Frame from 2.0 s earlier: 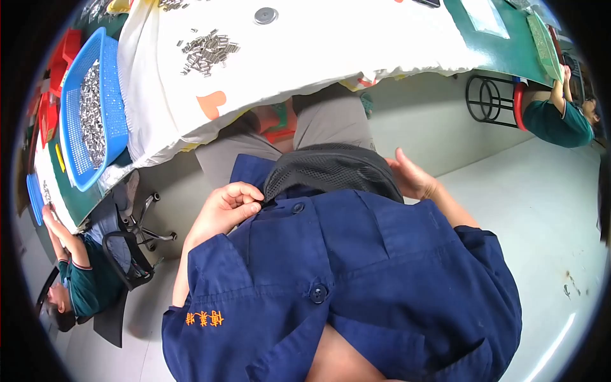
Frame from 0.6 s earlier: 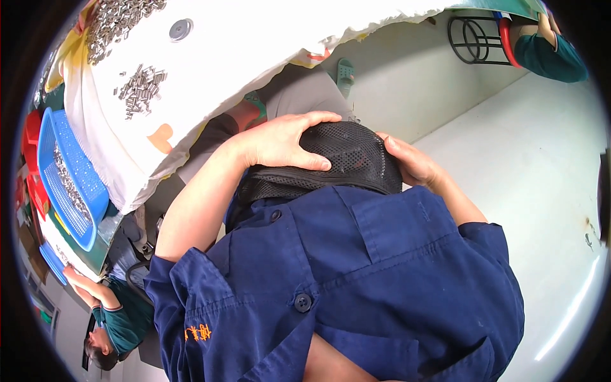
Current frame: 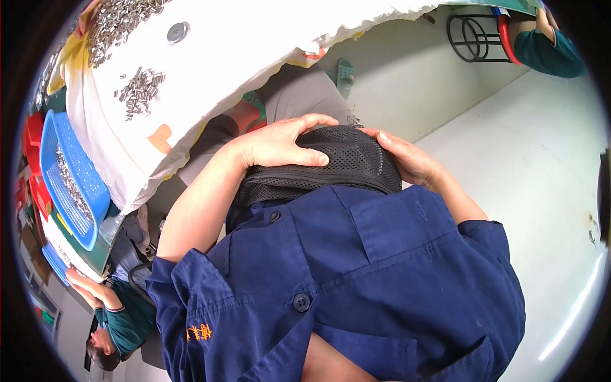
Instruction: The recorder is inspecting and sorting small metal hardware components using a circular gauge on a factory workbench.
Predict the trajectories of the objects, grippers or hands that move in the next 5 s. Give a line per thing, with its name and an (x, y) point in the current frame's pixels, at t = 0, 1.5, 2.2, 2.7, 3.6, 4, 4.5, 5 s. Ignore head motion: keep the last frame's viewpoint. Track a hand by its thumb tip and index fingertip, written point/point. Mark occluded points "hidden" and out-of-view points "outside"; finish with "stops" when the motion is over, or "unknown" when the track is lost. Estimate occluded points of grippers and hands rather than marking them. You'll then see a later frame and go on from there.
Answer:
left hand: (322, 164)/(335, 123) (248, 211)/(241, 198) (310, 164)/(308, 158) (239, 210)/(236, 209) (237, 216)/(224, 209) (252, 195)/(244, 188) (381, 176)/(384, 167) (204, 177)/(201, 165)
right hand: (378, 130)/(354, 135) (380, 155)/(367, 126) (419, 169)/(420, 162) (288, 137)/(287, 129) (295, 159)/(288, 141) (308, 134)/(308, 128) (438, 141)/(435, 140) (412, 132)/(412, 130)

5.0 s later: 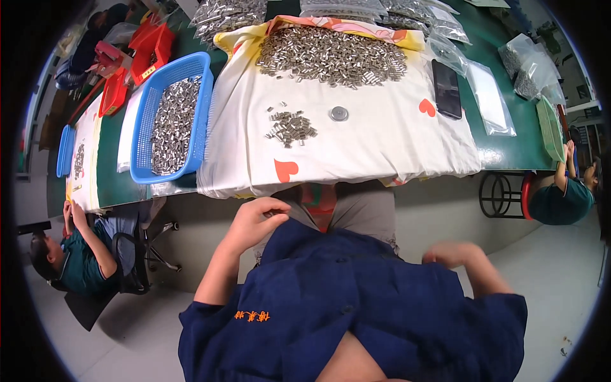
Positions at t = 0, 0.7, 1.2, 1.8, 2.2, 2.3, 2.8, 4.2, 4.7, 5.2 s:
circular metal ring gauge: (339, 114) (339, 114) (339, 114) (337, 120) (333, 115) (325, 112) (258, 98) (287, 91) (292, 95) (290, 95)
left hand: (287, 219)/(288, 209) (300, 230)/(302, 221) (289, 221)/(291, 210) (335, 128)/(340, 115) (332, 123)/(334, 113) (324, 120)/(328, 107) (256, 103)/(260, 87) (282, 97)/(286, 82) (288, 101)/(291, 87) (288, 100)/(290, 87)
right hand: (431, 256)/(431, 255) (392, 269)/(386, 257) (397, 244)/(390, 234) (363, 126)/(358, 121) (355, 122)/(349, 118) (349, 122)/(344, 118) (314, 109)/(310, 106) (303, 84)/(300, 84) (300, 93)/(299, 88) (300, 94)/(299, 90)

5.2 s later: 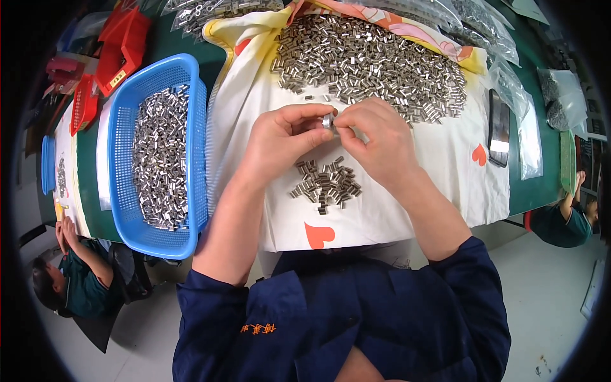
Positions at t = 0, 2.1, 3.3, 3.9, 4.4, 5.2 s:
circular metal ring gauge: (327, 122) (319, 124) (337, 140) (330, 123) (338, 142) (327, 117)
small metal sleeve: hidden hidden hidden hidden (356, 101) (333, 118)
left hand: (326, 133)/(329, 110) (311, 136)/(316, 110) (332, 150)/(339, 128) (326, 132)/(329, 110) (336, 152)/(342, 131) (324, 126)/(326, 103)
right hand: (345, 128)/(346, 125) (333, 131)/(334, 124) (356, 110)/(355, 107) (343, 128)/(342, 119) (355, 112)/(353, 100) (342, 122)/(339, 116)

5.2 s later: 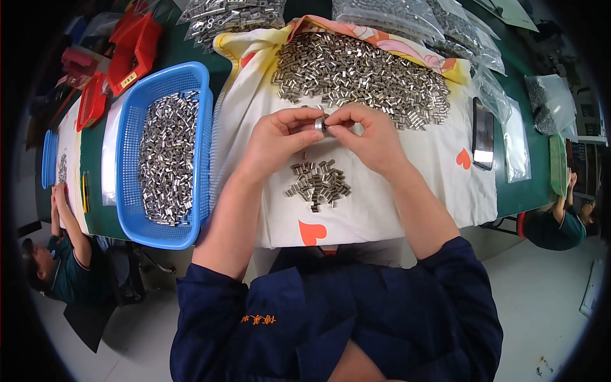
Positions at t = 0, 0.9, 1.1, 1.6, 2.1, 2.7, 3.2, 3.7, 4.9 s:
circular metal ring gauge: (321, 124) (333, 144) (332, 142) (323, 130) (327, 137) (332, 154) (318, 124) stops
left hand: (318, 132)/(320, 112) (330, 155)/(336, 137) (329, 153)/(336, 135) (320, 136)/(323, 116) (326, 144)/(329, 125) (327, 165)/(335, 147) (316, 132)/(319, 112) stops
right hand: (334, 129)/(331, 123) (347, 116)/(349, 111) (349, 120)/(350, 115) (337, 134)/(334, 128) (342, 130)/(339, 121) (334, 126)/(333, 121) (342, 121)/(340, 117) (331, 130)/(332, 125) (333, 129)/(332, 122)

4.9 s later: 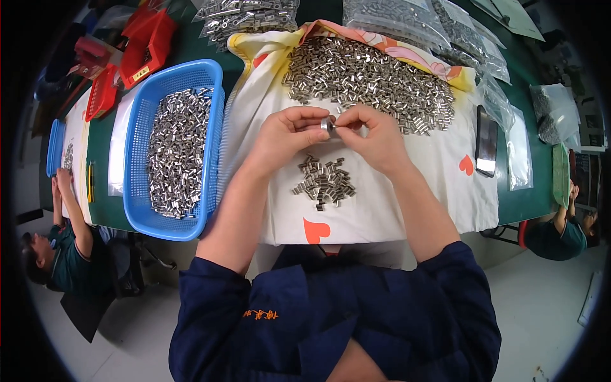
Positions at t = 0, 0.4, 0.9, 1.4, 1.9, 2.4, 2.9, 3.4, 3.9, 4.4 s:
circular metal ring gauge: (327, 125) (327, 127) (340, 158) (344, 158) (335, 130) (329, 132) (338, 150) (329, 127) (328, 128) (339, 149)
left hand: (322, 134)/(326, 113) (326, 136)/(327, 118) (332, 168)/(340, 149) (339, 172)/(347, 154) (331, 137)/(335, 120) (327, 140)/(331, 123) (335, 159)/(342, 144) (325, 133)/(328, 115) (326, 136)/(329, 119) (334, 160)/(341, 141)
right hand: (341, 130)/(340, 124) (341, 135)/(344, 130) (337, 117)/(335, 113) (339, 121)/(339, 117) (344, 135)/(343, 129) (340, 138)/(339, 131) (345, 121)/(342, 114) (343, 131)/(343, 127) (339, 134)/(342, 129) (349, 118)/(345, 108)

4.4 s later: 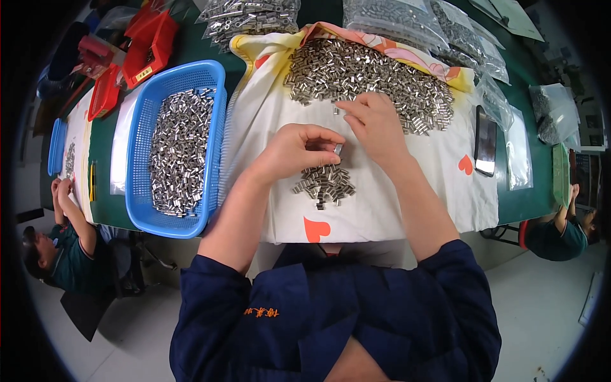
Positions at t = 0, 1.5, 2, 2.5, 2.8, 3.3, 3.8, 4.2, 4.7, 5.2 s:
circular metal ring gauge: (338, 149) (336, 143) (330, 130) (327, 131) (329, 135) (332, 143) (334, 141) (329, 129) (329, 133) (334, 141)
left hand: (333, 160)/(340, 142) (334, 152)/(339, 137) (326, 137)/(330, 120) (323, 138)/(328, 121) unknown
right hand: (347, 119)/(343, 109) (360, 115)/(362, 112) (342, 136)/(341, 130) (341, 138)/(339, 132) (339, 137)/(339, 133) (351, 127)/(351, 123) (354, 120)/(359, 119) (341, 137)/(341, 130) (343, 137)/(342, 129) (368, 126)/(369, 125)

